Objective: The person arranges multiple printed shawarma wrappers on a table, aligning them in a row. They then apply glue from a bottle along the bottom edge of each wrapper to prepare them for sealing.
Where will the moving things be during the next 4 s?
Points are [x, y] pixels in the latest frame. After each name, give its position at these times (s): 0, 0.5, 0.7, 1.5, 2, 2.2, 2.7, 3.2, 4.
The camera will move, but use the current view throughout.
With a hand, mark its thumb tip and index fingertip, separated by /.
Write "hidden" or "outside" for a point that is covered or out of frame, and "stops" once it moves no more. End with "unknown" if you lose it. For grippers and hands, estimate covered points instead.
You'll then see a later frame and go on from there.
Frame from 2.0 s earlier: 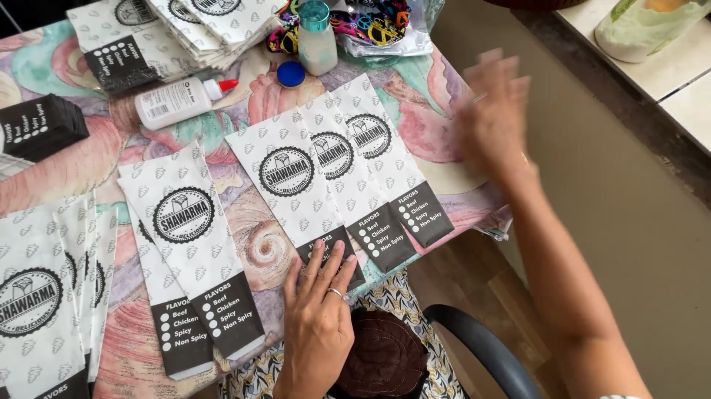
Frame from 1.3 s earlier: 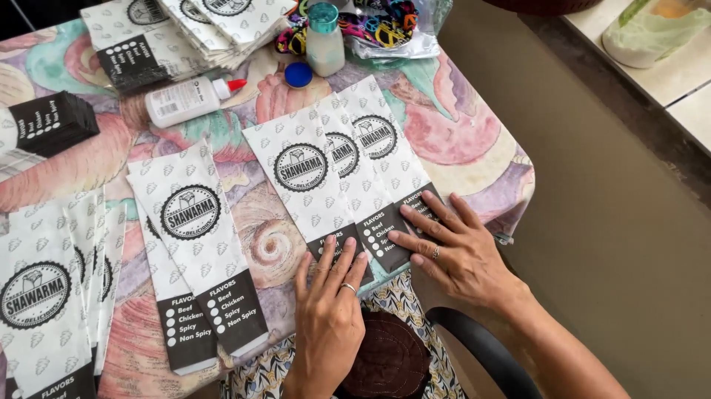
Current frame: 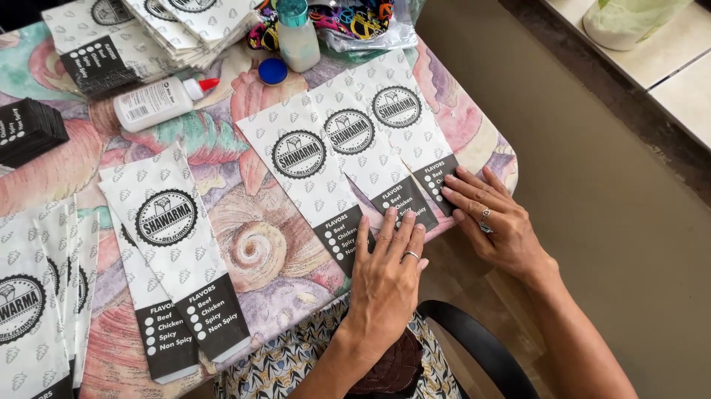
printed shawarma wrapper: [367, 155] [370, 154] [374, 154] [381, 149] stops
printed shawarma wrapper: [312, 178] [326, 170] [329, 169] [336, 170] stops
printed shawarma wrapper: [180, 246] [180, 246] [180, 246] [250, 213] [247, 215] [246, 214] [250, 213] [273, 200] [286, 198]
left hand: [424, 264]/[421, 226] [380, 262]/[369, 240] [388, 256]/[376, 237] [308, 300]/[273, 272] [302, 326]/[292, 313] [305, 318]/[293, 307] [294, 309]/[285, 298] [304, 301]/[317, 281] [247, 353]/[188, 321]
right hand: [456, 212]/[445, 190] [415, 242]/[401, 224] [414, 243]/[402, 224] [307, 313]/[287, 296] [300, 322]/[291, 312] [304, 314]/[296, 312] [294, 309]/[295, 307] [366, 262]/[354, 253] [313, 307]/[297, 287]

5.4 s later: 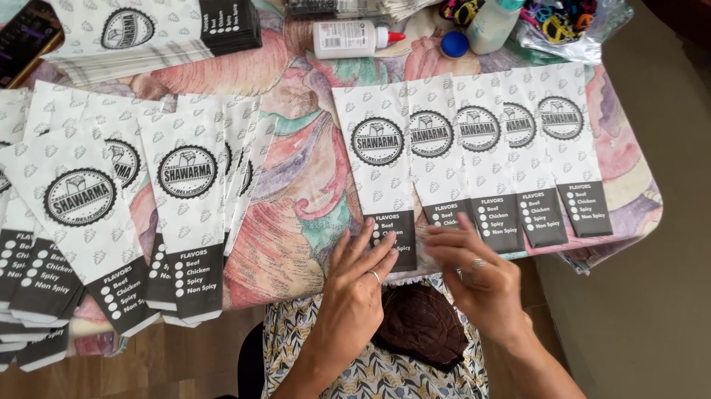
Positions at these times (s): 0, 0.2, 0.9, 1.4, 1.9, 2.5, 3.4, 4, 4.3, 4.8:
printed shawarma wrapper: [190, 202] [190, 202] [197, 205] [218, 212] [296, 199] [303, 194] [337, 168] [343, 175] [347, 176] [341, 179]
printed shawarma wrapper: hidden hidden hidden hidden hidden hidden [306, 178] [312, 175] [312, 173] [248, 185]
printed shawarma wrapper: hidden hidden hidden hidden hidden hidden [277, 170] [282, 178] [282, 176] [209, 193]
left hand: [378, 272]/[397, 251] [385, 272]/[406, 256] [277, 245]/[216, 221] [278, 249]/[239, 213] [302, 258]/[296, 218] [297, 258]/[285, 230] [339, 237]/[296, 185] [325, 218]/[264, 184] [322, 215]/[269, 193] [280, 235]/[209, 212]
right hand: [437, 261]/[428, 255] [461, 265]/[458, 248] [408, 286]/[400, 255] [407, 286]/[399, 257] [333, 308]/[318, 281] [354, 289]/[349, 277] [371, 260]/[363, 247] [378, 267]/[366, 252] [371, 272]/[362, 257] [358, 294]/[360, 265]

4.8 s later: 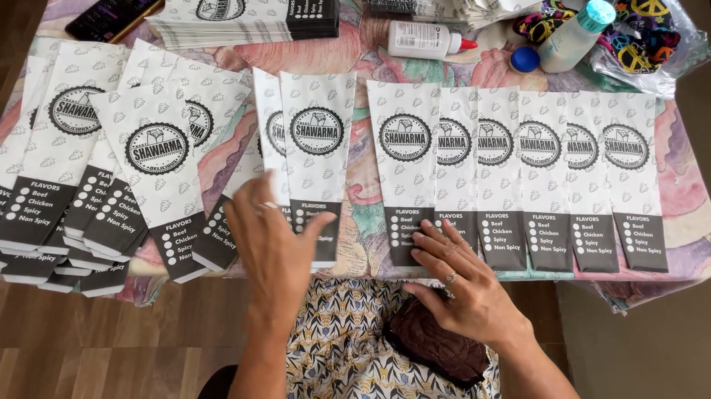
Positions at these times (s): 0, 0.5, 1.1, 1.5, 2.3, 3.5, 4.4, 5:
printed shawarma wrapper: [315, 162] [326, 161] [326, 161] [323, 161] [356, 168] [362, 166] [367, 171] [367, 171]
printed shawarma wrapper: [279, 163] [289, 170] [289, 170] [284, 171] [301, 166] [301, 166] [301, 168] [308, 168]
left hand: [335, 215]/[279, 180] [405, 279]/[412, 264] [404, 261]/[406, 253] [309, 235]/[302, 209] [329, 259]/[328, 247] [355, 267]/[366, 251] [312, 275]/[312, 261] [314, 262]/[310, 253]
right hand: [404, 284]/[412, 255] [420, 278]/[423, 263] [432, 259]/[428, 256] [385, 268]/[364, 251] [365, 280]/[365, 258] [409, 262]/[400, 245] [338, 276]/[338, 257] [325, 265]/[325, 264]

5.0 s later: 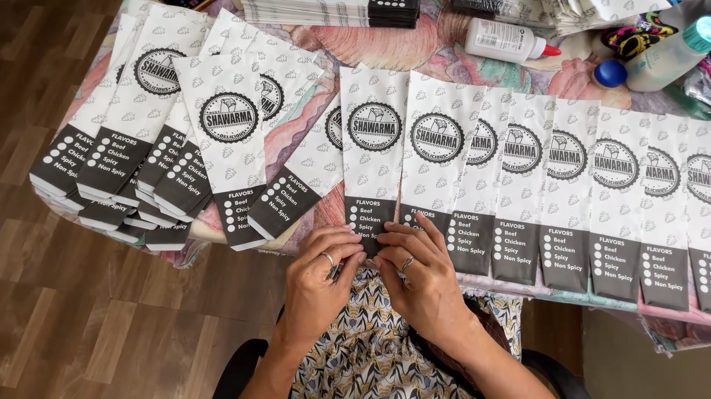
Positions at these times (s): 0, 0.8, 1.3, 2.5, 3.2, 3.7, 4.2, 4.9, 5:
printed shawarma wrapper: [233, 150] [233, 150] [233, 150] [233, 150] [270, 150] [271, 150] [268, 152] stops
left hand: [364, 255]/[362, 246] [317, 262]/[324, 212] [320, 236]/[332, 206] [302, 243]/[308, 240] [279, 237]/[285, 205] [270, 249]/[269, 236] [263, 232]/[263, 230] [216, 171]/[185, 138] [202, 166]/[172, 142]
right hand: [376, 259]/[377, 259] [382, 260]/[363, 247] [381, 262]/[363, 248] [334, 249]/[334, 248] [336, 251]/[317, 238] [275, 253]/[277, 241] [281, 240]/[281, 240] [286, 243]/[278, 239] [285, 244]/[278, 240]

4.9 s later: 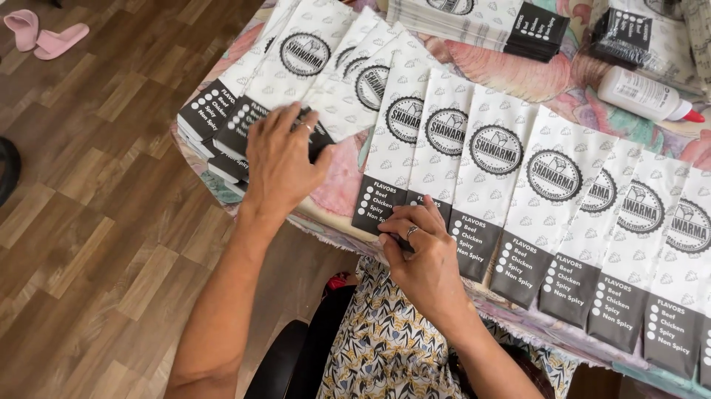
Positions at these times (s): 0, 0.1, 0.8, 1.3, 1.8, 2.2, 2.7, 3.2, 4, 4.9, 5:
printed shawarma wrapper: [348, 109] [338, 103] [294, 91] [346, 136] [350, 138] [387, 161] [484, 169] [417, 127] [343, 120] [360, 122] [361, 123]
printed shawarma wrapper: hidden hidden hidden [324, 122] [333, 114] [358, 143] [274, 100] [274, 101] [263, 95] stops
left hand: [332, 153]/[314, 116] [319, 145]/[301, 116] [277, 118]/[269, 124] [351, 170]/[335, 164] [338, 134]/[320, 129] [382, 169]/[367, 170] [258, 77]/[243, 101] [270, 91]/[255, 66] [340, 185]/[337, 175] [320, 207]/[328, 205] [321, 206]/[327, 205]
right hand: [385, 237]/[381, 232] [385, 238]/[380, 232] [382, 236]/[377, 232] [382, 234]/[375, 224] [383, 235]/[377, 223] [395, 208]/[427, 177] [504, 205]/[523, 188] [419, 160]/[443, 128] [368, 227]/[372, 222] [337, 215]/[343, 216] [338, 214]/[343, 217]

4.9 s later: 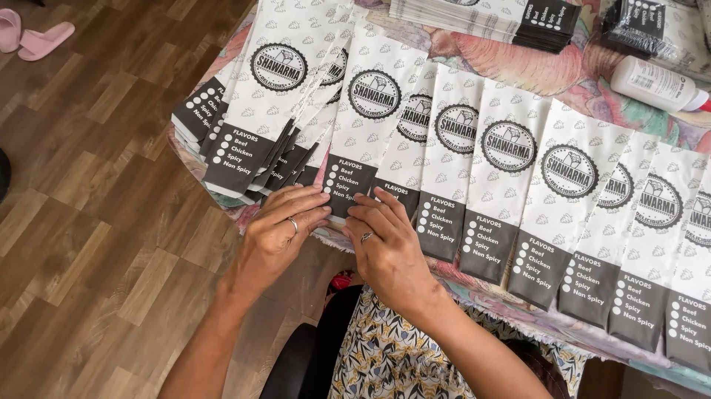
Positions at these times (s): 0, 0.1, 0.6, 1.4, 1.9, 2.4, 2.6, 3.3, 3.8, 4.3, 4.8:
white glue bottle with red tip: [659, 85] [659, 85] [659, 85] [659, 85] [659, 85] [696, 79] outside outside outside outside outside
left hand: [324, 216]/[333, 214] [326, 216]/[332, 214] [333, 205]/[332, 202] [344, 149]/[359, 146] [531, 181]/[549, 167] outside outside outside outside outside outside
right hand: [343, 224]/[349, 225] [344, 222]/[349, 225] [350, 218]/[355, 221] [395, 262]/[390, 248] [685, 171]/[675, 168] outside outside outside outside outside outside

